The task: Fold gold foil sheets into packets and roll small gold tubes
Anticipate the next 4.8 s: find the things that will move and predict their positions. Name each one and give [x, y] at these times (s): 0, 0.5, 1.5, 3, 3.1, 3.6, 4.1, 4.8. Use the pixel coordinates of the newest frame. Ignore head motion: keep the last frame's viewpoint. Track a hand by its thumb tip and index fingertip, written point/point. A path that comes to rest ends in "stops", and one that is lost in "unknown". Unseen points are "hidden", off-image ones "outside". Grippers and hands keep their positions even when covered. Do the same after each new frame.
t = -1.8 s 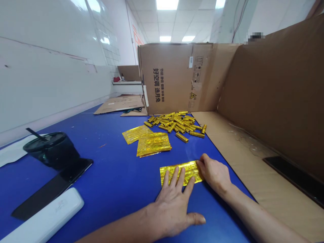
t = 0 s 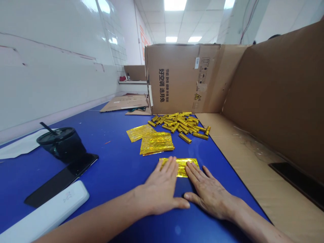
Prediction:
left hand: [190, 206]/[179, 166] [178, 204]/[173, 168] [177, 188]/[172, 170] [163, 177]/[164, 180] [163, 176]/[165, 178] [162, 175]/[165, 176] [161, 175]/[162, 176] [158, 176]/[162, 173]
right hand: [185, 195]/[185, 169] [187, 193]/[186, 167] [187, 170]/[185, 163] [192, 174]/[189, 177] [192, 174]/[189, 177] [191, 171]/[194, 178] stops

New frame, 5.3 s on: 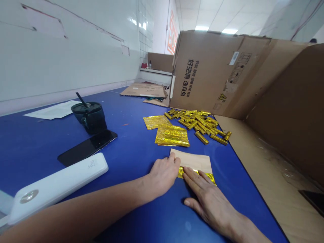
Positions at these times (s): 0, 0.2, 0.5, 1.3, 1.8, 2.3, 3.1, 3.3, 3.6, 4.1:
gold foil sheet with paper backing: [192, 167] [190, 167] [194, 165] [197, 162] [200, 170] [200, 170] [202, 172] [203, 173] [201, 176] [189, 172]
left hand: [170, 169]/[176, 165] [170, 168]/[175, 165] [183, 177]/[189, 163] [190, 185]/[189, 160] [194, 174]/[193, 157] [192, 183]/[194, 157] [189, 192]/[196, 170] [191, 193]/[198, 171] [188, 192]/[196, 176] [186, 173]/[186, 167]
right hand: [188, 197]/[183, 174] [188, 205]/[185, 173] [189, 199]/[187, 168] [195, 198]/[197, 171] [189, 202]/[191, 187] [192, 203]/[189, 186] [196, 195]/[193, 190] [197, 183]/[189, 174] [190, 166]/[182, 160] [194, 176]/[195, 161]

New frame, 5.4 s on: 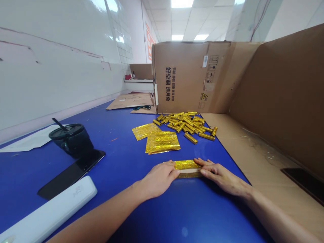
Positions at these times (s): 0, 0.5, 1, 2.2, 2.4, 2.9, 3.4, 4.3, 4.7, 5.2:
gold foil sheet with paper backing: [186, 169] [186, 169] [184, 171] [184, 170] [184, 170] [183, 171] [188, 180] stops
left hand: [179, 171]/[179, 174] [177, 170]/[178, 174] [177, 175]/[176, 177] [179, 176]/[180, 172] [183, 184]/[183, 169] [195, 215]/[183, 172] [206, 242]/[190, 186] [200, 242]/[190, 187] outside/[192, 186] outside/[190, 187]
right hand: [200, 172]/[198, 180] [198, 167]/[201, 176] [197, 169]/[202, 173] [196, 169]/[199, 172] [196, 169]/[198, 171] [197, 168]/[192, 163] [199, 167]/[194, 161] [199, 166]/[195, 161] [188, 198]/[182, 169] [190, 189]/[187, 163]

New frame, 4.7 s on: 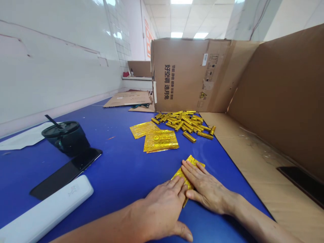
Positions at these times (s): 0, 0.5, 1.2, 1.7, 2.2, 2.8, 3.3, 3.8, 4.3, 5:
left hand: outside/[190, 184] outside/[189, 186] [187, 242]/[186, 186] [185, 238]/[186, 185] [182, 235]/[184, 183] [182, 233]/[186, 184] outside/[192, 187] outside/[189, 191] unknown
right hand: [187, 196]/[181, 168] [189, 188]/[185, 162] [189, 188]/[185, 162] [188, 189]/[186, 162] [189, 188]/[186, 162] [189, 188]/[185, 161] [189, 187]/[185, 161] [193, 176]/[189, 165] [193, 169]/[192, 170] [198, 171]/[197, 171]

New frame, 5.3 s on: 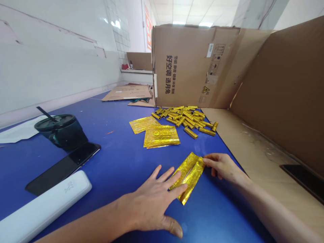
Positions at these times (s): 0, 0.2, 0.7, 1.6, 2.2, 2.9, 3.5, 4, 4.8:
right hand: [203, 160]/[202, 163] [201, 160]/[202, 162] [205, 162]/[204, 165] [203, 164]/[201, 167] [199, 164]/[193, 157] [185, 195]/[180, 163] [187, 198]/[176, 160] unknown

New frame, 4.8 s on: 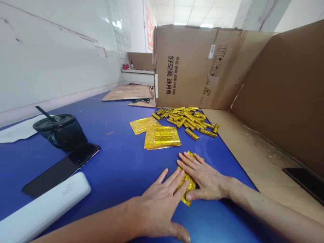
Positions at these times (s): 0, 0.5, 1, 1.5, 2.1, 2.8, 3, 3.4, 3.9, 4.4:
right hand: [189, 201]/[178, 162] [198, 162]/[192, 156] [190, 176]/[185, 161] [189, 175]/[183, 159] [194, 167]/[190, 151] [190, 173]/[185, 160] [190, 174]/[186, 155] [189, 174]/[184, 155] [186, 179]/[182, 157] [182, 178]/[178, 158]

